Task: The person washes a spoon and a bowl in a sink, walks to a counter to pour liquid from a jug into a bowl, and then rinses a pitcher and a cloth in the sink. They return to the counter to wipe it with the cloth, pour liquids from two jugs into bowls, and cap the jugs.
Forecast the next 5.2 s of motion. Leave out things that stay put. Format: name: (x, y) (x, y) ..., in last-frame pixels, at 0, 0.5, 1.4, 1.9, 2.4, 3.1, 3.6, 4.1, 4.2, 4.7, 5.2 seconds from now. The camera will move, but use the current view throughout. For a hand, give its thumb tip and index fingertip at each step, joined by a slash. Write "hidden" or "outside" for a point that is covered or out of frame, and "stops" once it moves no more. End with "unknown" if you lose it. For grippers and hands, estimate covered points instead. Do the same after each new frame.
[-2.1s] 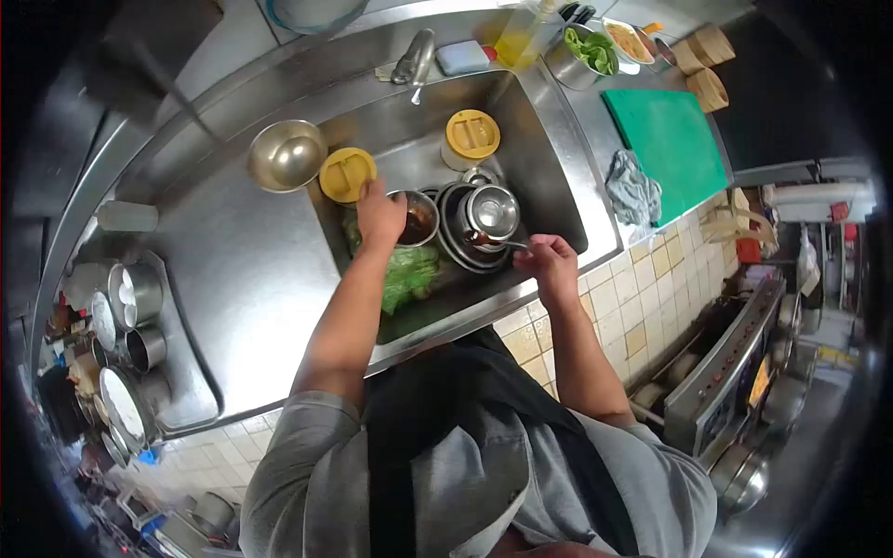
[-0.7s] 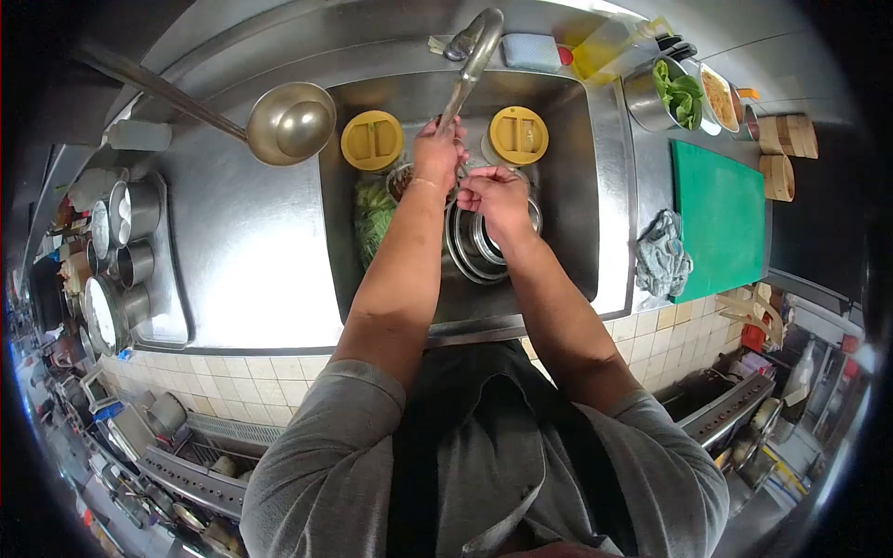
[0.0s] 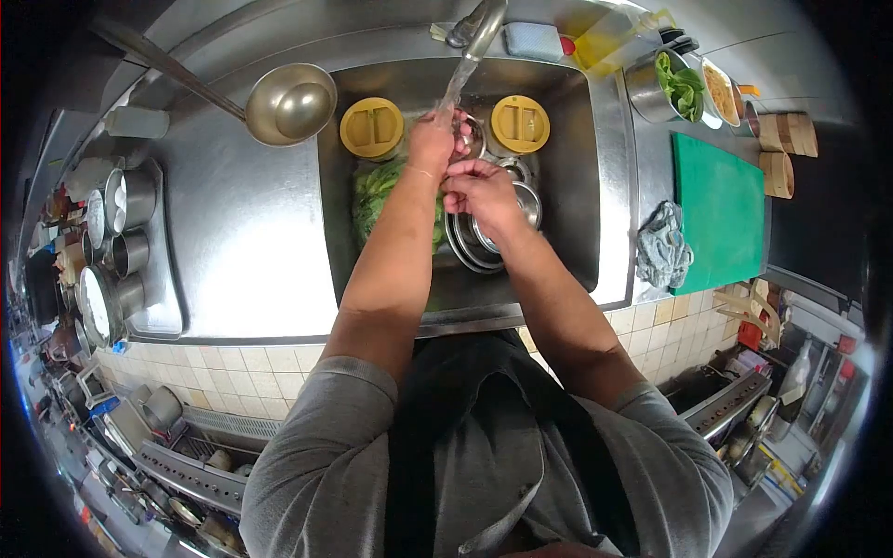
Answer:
small steel bowl: (462, 138) (462, 138) (435, 133) (438, 155) (447, 130) (453, 138) (436, 136) (433, 144) (435, 136) (436, 139) (448, 125)
metal spoon: hidden hidden (359, 213) (385, 145) (414, 117) (422, 103) (398, 106) hidden hidden hidden hidden
pale blue sponge: (533, 40) (533, 40) (533, 40) (533, 40) (533, 40) (533, 40) (508, 62) (417, 136) (418, 139) hidden hidden
left hand: (454, 106)/(464, 113) (458, 121)/(467, 134) (373, 203)/(372, 209) (419, 144)/(402, 154) (427, 122)/(415, 117) (426, 125)/(425, 105) (407, 129)/(406, 108) (422, 156)/(413, 129) (419, 152)/(408, 128) (417, 121)/(417, 127) (436, 113)/(430, 111)
right hand: (449, 179)/(451, 172) (442, 183)/(443, 179) (452, 136)/(451, 142) (463, 170)/(461, 169) (416, 149)/(412, 144) (501, 95)/(498, 80) (502, 73)/(519, 59) (427, 145)/(426, 131) (424, 160)/(426, 149) (419, 154)/(419, 151) (431, 132)/(422, 134)

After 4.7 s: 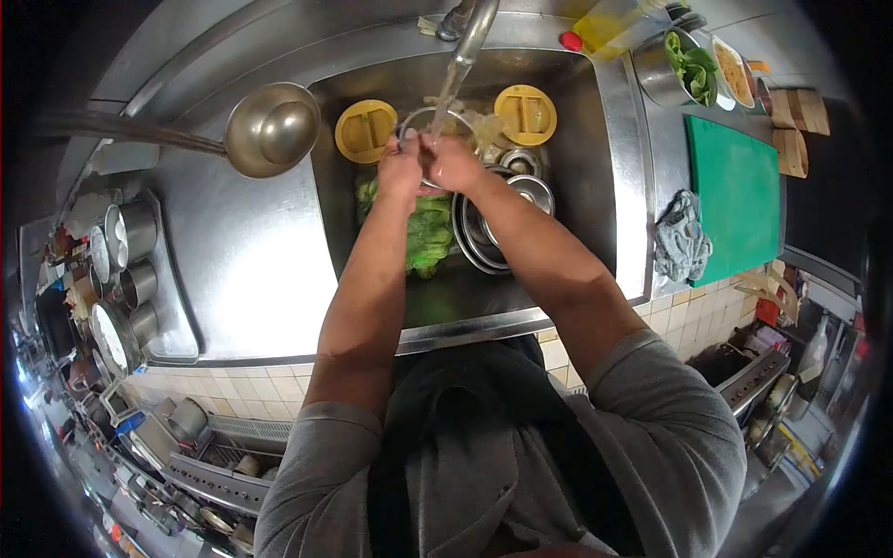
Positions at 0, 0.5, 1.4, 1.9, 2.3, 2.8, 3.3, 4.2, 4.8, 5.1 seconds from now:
small steel bowl: (437, 141) (448, 124) (473, 141) (453, 139) (447, 155) (468, 142) (472, 146) (509, 157) (451, 156) (427, 155)
pale blue sponge: hidden hidden (456, 157) hidden hidden hidden (461, 163) hidden hidden (528, 173)
left hand: (414, 125)/(415, 130) (433, 114)/(428, 111) (446, 123)/(461, 138) (427, 138)/(430, 143) (421, 146)/(410, 149) (456, 113)/(457, 112) (457, 134)/(459, 144) (448, 109)/(452, 107) (424, 166)/(423, 177) (417, 183)/(417, 186)
right hand: (420, 159)/(420, 155) (430, 134)/(421, 137) (452, 172)/(457, 168) (435, 167)/(436, 163) (447, 160)/(450, 158) (463, 137)/(451, 136) (449, 179)/(469, 163) (541, 173)/(537, 151) (483, 160)/(478, 147) (415, 159)/(404, 131)

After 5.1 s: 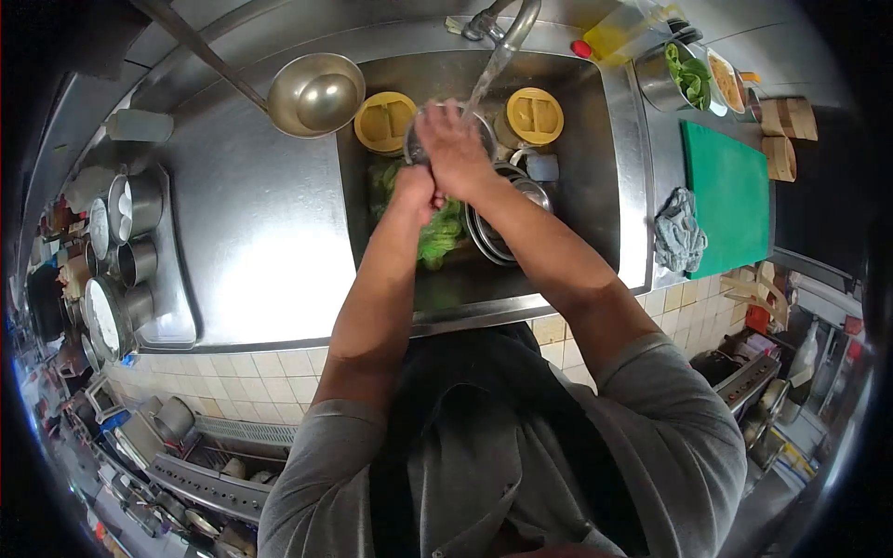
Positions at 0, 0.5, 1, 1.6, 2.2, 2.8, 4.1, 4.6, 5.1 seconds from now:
small steel bowl: (449, 142) (446, 151) (410, 209) (322, 326) (240, 375) (169, 383) (117, 401) (86, 376) (70, 375)
metal spoon: hidden hidden hidden hidden (322, 449) (322, 470) (113, 417) (101, 398) (152, 411)
metal faucet handle: (481, 31) (481, 31) (479, 52) (405, 175) hidden hidden hidden hidden hidden
left hand: (437, 168)/(437, 171) (428, 172)/(399, 155) (388, 246)/(361, 220) (320, 364)/(287, 351) (330, 455)/(332, 454) (326, 469)/(326, 469) (115, 421)/(119, 420) (102, 399)/(104, 397) (153, 411)/(155, 413)
right hand: (439, 145)/(431, 117) (482, 84)/(481, 77) (495, 37)/(484, 49) (332, 273)/(331, 280) (236, 381)/(214, 355) (150, 378)/(154, 374) (115, 399)/(116, 396) (83, 372)/(86, 372) (65, 372)/(68, 370)

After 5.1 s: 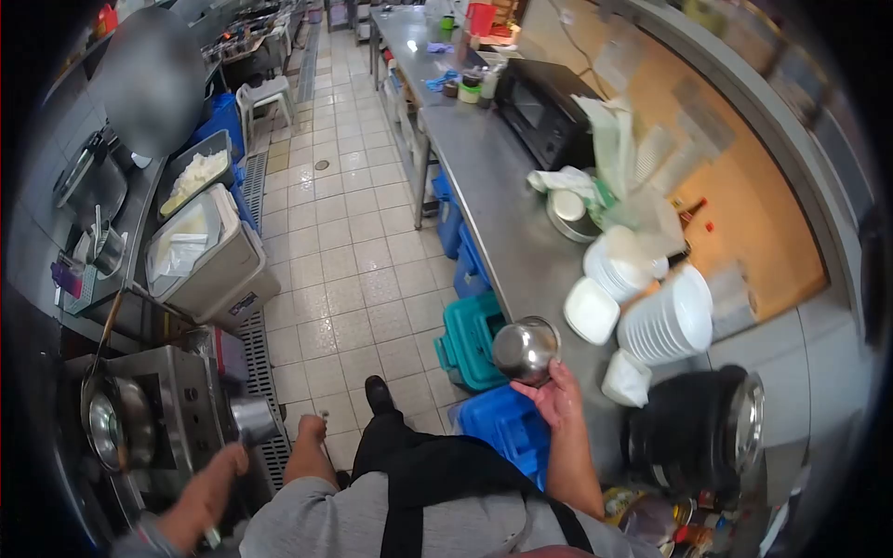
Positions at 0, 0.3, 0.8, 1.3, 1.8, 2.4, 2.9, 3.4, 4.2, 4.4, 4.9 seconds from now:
small steel bowl: (526, 350) (483, 282) (443, 236) (382, 145) (376, 103) (373, 76) (372, 72) (357, 37) (336, 11) (334, 8) outside
metal spoon: (322, 416) (295, 354) (301, 264) (269, 280) (270, 127) (271, 119) (287, 63) (307, 39) (332, 12) (330, 9) outside
left hand: (325, 422)/(323, 426) (294, 358)/(292, 366) (297, 267)/(294, 275) (270, 285)/(269, 290) (270, 127)/(270, 131) (272, 120)/(272, 123) (288, 60)/(288, 64) (288, 81)/(288, 82) (330, 8)/(331, 8) (327, 5)/(328, 4) (319, 12)/(319, 13)
right hand: (557, 359)/(541, 351) (502, 272)/(493, 273) (448, 226)/(446, 233) (375, 138)/(381, 140) (403, 183)/(408, 189) (369, 72)/(372, 72) (371, 66)/(374, 66) (355, 32)/(357, 32) (338, 7)/(338, 7) (336, 4)/(335, 4) outside

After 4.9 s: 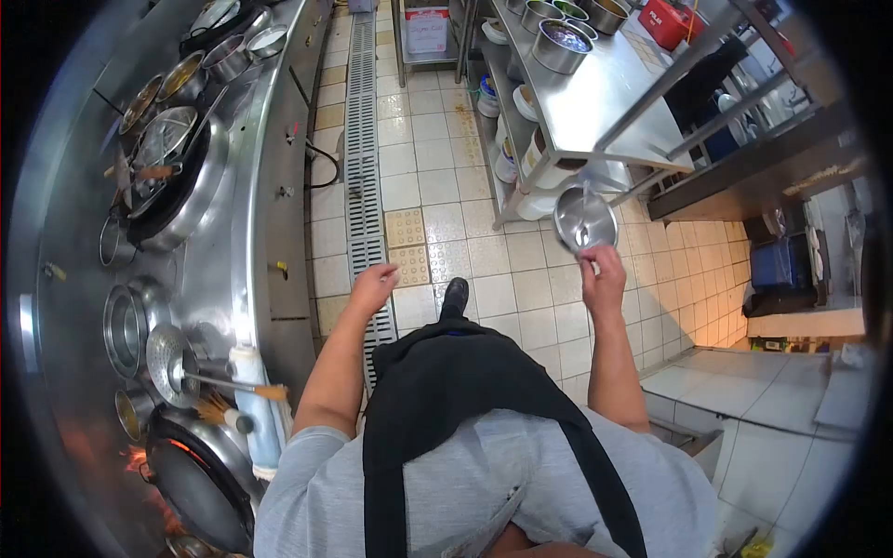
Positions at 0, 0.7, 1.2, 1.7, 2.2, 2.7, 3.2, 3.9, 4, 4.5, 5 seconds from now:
small steel bowl: (585, 220) (583, 96) stops
metal spoon: (582, 227) (586, 102) stops
plastic sauce jug with red label: hidden (514, 66) (514, 66) (510, 62) (512, 86) (445, 34) (490, 32) (532, 62) (538, 60) (556, 66) (565, 71)
red jug cap: hidden hidden hidden hidden hidden (457, 26) (500, 22) (545, 43) (555, 48) (571, 51) (571, 65)
left hand: (394, 280)/(393, 271) (320, 251)/(320, 250) (330, 96)/(329, 99) (316, 125)/(314, 132) (330, 83)/(329, 89) (412, 41)/(434, 41) (479, 17)/(519, 9) (533, 40)/(550, 48) (545, 45)/(561, 52) (559, 47)/(576, 55) (581, 61)/(581, 76)
right hand: (582, 261)/(583, 258) (530, 100)/(536, 87) (491, 63)/(500, 66) (521, 52)/(525, 64) (517, 80)/(523, 87) (454, 30)/(457, 34) (485, 25)/(491, 30) (536, 56)/(542, 64) (542, 55)/(549, 62) (560, 61)/(567, 69) (572, 66)/(580, 76)

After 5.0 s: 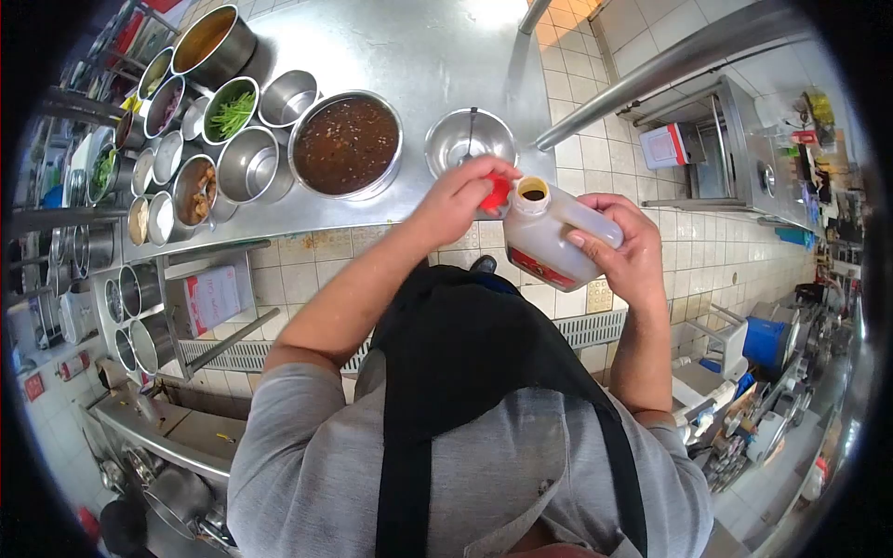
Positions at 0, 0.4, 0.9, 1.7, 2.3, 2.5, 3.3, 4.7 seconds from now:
plastic sauce jug with red label: (555, 237) (556, 232) (544, 216) (522, 195) (523, 193) (524, 194) (523, 193) (532, 219)
left hand: (497, 177)/(507, 176) (535, 265)/(541, 215) (521, 232)/(546, 220) (511, 206)/(545, 205) (510, 207)/(546, 204) (511, 206)/(547, 204) (512, 207)/(549, 205) (527, 242)/(536, 204)
right hand: (574, 237)/(594, 233) (562, 186)/(582, 191) (524, 136)/(552, 154) (520, 178)/(539, 113) (518, 173)/(538, 110) (521, 173)/(537, 110) (515, 175)/(533, 111) (565, 165)/(572, 165)

